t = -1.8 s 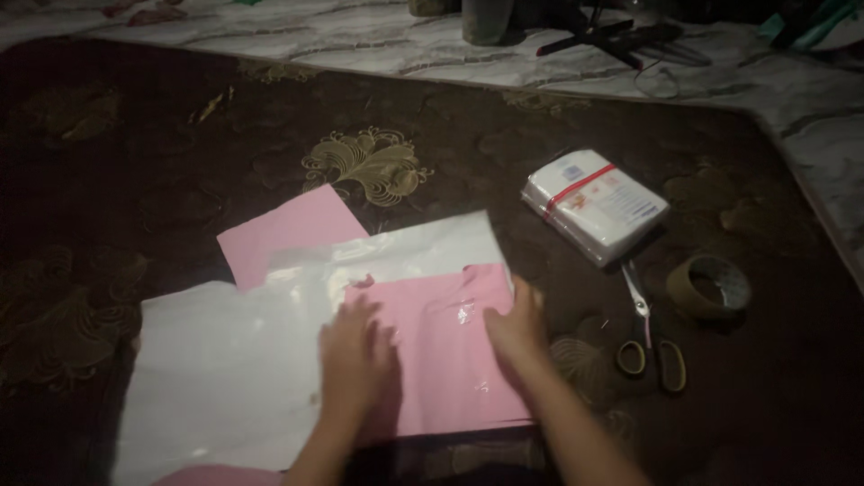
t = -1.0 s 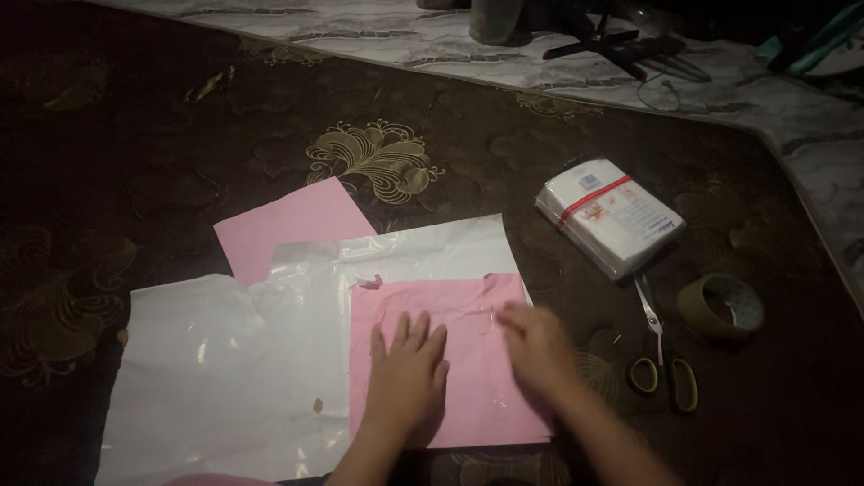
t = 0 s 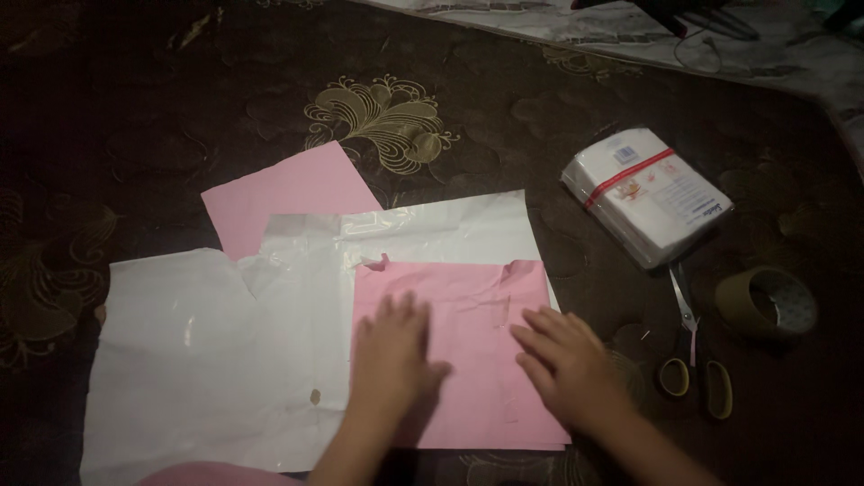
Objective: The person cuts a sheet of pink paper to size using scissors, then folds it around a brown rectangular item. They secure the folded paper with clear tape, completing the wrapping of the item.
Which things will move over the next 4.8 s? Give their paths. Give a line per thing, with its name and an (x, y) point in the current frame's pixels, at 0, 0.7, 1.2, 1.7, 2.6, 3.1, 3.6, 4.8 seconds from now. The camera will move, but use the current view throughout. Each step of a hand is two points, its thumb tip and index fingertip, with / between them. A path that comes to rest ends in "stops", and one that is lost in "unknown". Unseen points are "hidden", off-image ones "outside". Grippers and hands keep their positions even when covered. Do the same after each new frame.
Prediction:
folded pink paper: (456, 354) (469, 349) (476, 360) (456, 358) (461, 362) (451, 368) (441, 361) (450, 352)
left hand: (447, 373)/(424, 305) (399, 327)/(398, 331) (400, 345)/(412, 338) (370, 346)/(360, 332) (378, 354)/(376, 341) (359, 354)/(351, 343) (382, 438)/(393, 379) (405, 373)/(411, 390)
right hand: (518, 357)/(513, 327) (442, 366)/(455, 326) (409, 361)/(402, 303) (389, 359)/(396, 345) (394, 387)/(403, 375) (390, 404)/(395, 389) (373, 379)/(369, 347) (407, 400)/(410, 397)

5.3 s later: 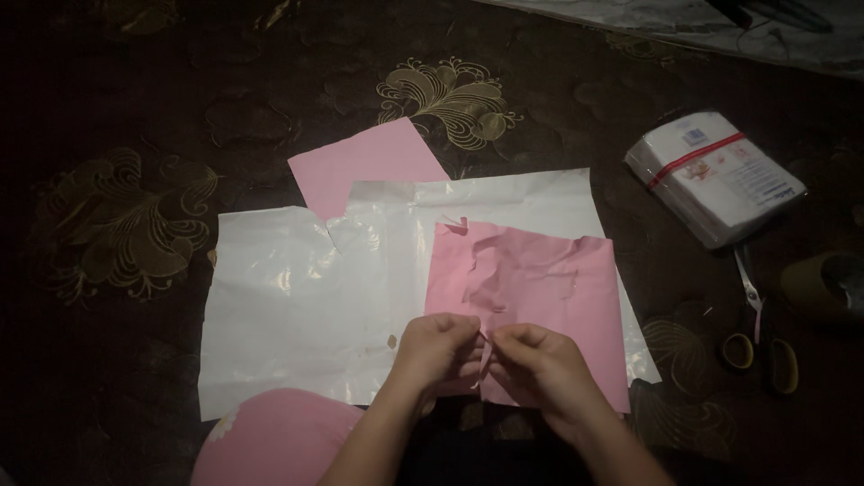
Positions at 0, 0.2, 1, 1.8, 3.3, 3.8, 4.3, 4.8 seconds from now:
roll of clear tape: (823, 288) (823, 288) (823, 288) (823, 288) (823, 288) (823, 288) (809, 282) (667, 277)
left hand: (477, 321)/(479, 333) (497, 346)/(482, 343) (484, 336)/(483, 345) (483, 310)/(485, 324) (471, 322)/(452, 283) (721, 251)/(763, 210) (773, 273)/(810, 251) (689, 311)/(699, 309)
right hand: (501, 336)/(493, 342) (506, 330)/(495, 338) (506, 322)/(497, 335) (491, 326)/(488, 332) (537, 287)/(537, 292) (748, 257)/(734, 262) (790, 308)/(782, 313) (777, 307)/(767, 307)

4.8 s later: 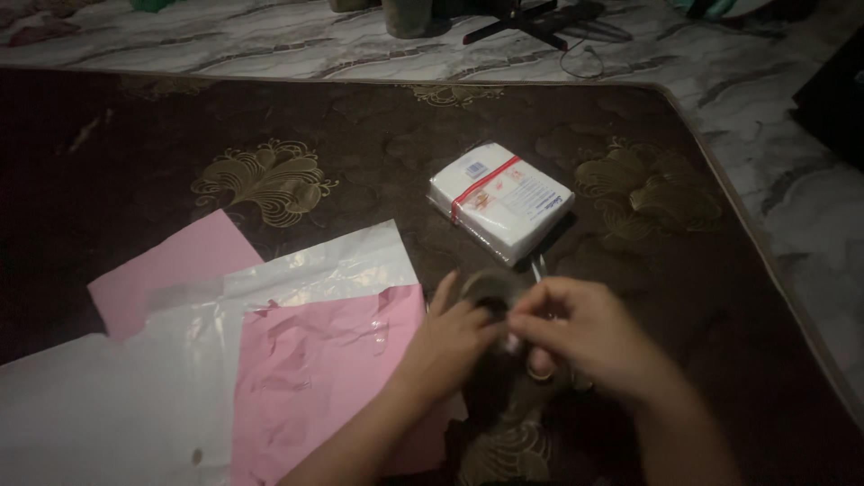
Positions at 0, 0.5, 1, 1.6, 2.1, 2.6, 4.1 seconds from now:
roll of clear tape: (491, 302) (471, 332) (485, 352) (448, 364) (367, 396) (322, 393) (406, 317)
left hand: (488, 338)/(499, 332) (464, 330)/(463, 325) (487, 353)/(498, 350) (435, 354)/(448, 360) (361, 398)/(377, 393) (329, 392)/(343, 366) (320, 372)/(324, 344)
right hand: (520, 326)/(520, 326) (492, 338)/(493, 332) (477, 338)/(484, 329) (420, 345)/(429, 337) (359, 398)/(354, 378) (304, 447)/(293, 372) (406, 347)/(409, 327)

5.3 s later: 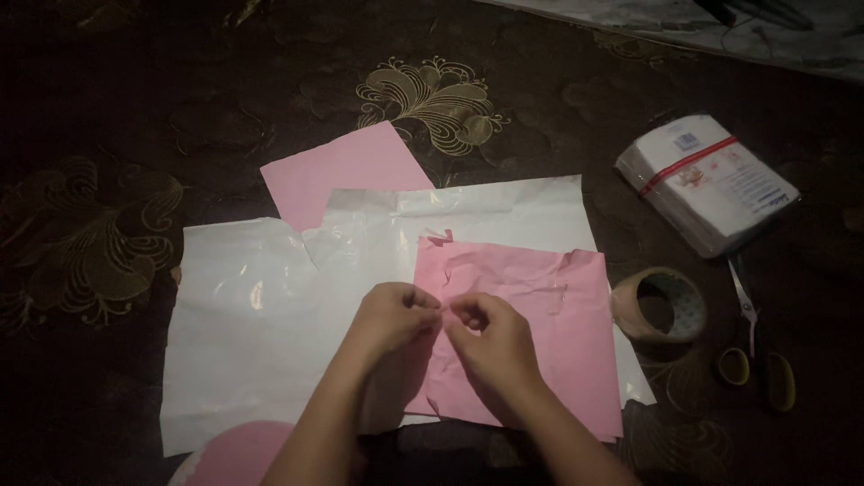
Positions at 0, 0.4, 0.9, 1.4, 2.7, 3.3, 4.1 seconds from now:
folded pink paper: (516, 337) (515, 343) (513, 338) (534, 340) (540, 340) (510, 326) (551, 368)
left hand: (435, 315)/(435, 311) (441, 329)/(433, 310) (442, 324)/(433, 322) (442, 324)/(433, 295) (531, 359)/(544, 316) (539, 364)/(532, 311) (552, 433)/(530, 330)
right hand: (449, 320)/(453, 313) (456, 321)/(461, 325) (463, 310)/(464, 308) (634, 322)/(642, 326) (559, 319)/(567, 291) (556, 323)/(560, 322) (572, 415)/(562, 381)

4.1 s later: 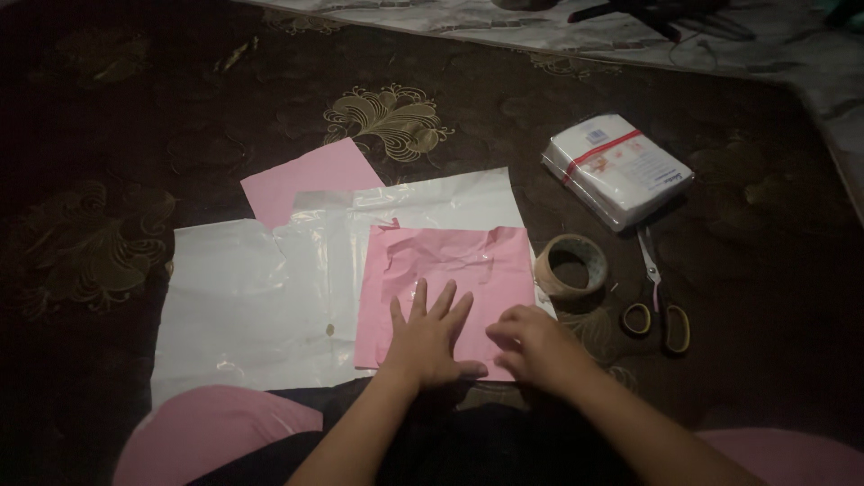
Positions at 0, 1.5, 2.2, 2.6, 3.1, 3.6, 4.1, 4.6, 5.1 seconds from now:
left hand: (483, 378)/(466, 295) (483, 380)/(461, 296) (484, 376)/(459, 294) (484, 378)/(460, 294) (477, 320)/(464, 280) (478, 297)/(460, 277) (483, 303)/(454, 245) (469, 263)/(465, 238) (476, 242)/(494, 225)
right hand: (499, 361)/(490, 333) (497, 364)/(496, 359) (496, 358)/(492, 348) (494, 354)/(493, 346) (504, 314)/(500, 294) (487, 269)/(493, 245) (487, 272)/(494, 248) (498, 257)/(499, 247) (498, 247)/(500, 247)

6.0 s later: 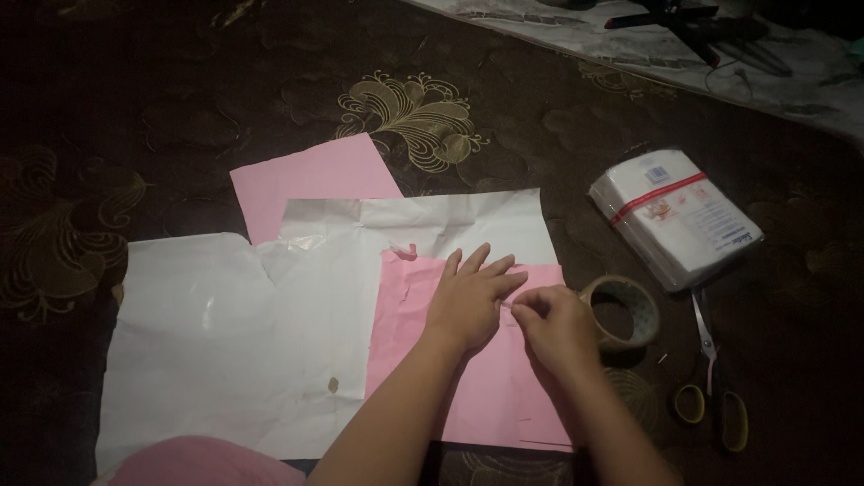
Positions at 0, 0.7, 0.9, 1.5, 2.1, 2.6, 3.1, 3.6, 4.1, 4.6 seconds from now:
folded pink paper: (470, 351) (474, 352) (475, 347) (490, 356) (495, 356) (489, 365) (483, 361) (472, 362) (498, 368) (482, 363)
roll of clear tape: (618, 313) (618, 313) (618, 313) (616, 315) (617, 307) (611, 312) (607, 313) (701, 304) (675, 318) (665, 330)
left hand: (495, 292)/(522, 276) (492, 384)/(495, 333) (475, 406)/(475, 352) (439, 377)/(401, 340) (440, 364)/(422, 340) (565, 365)/(554, 313) (580, 324)/(587, 293) (564, 324)/(579, 293) (526, 368)/(524, 344) (560, 394)/(564, 355)
right hand: (516, 307)/(523, 303) (517, 319)/(521, 289) (499, 330)/(514, 285) (603, 340)/(629, 299) (634, 332)/(640, 306) (616, 332)/(619, 318) (592, 321)/(603, 317) (678, 324)/(677, 316) (655, 336)/(654, 332) (569, 348)/(576, 340)

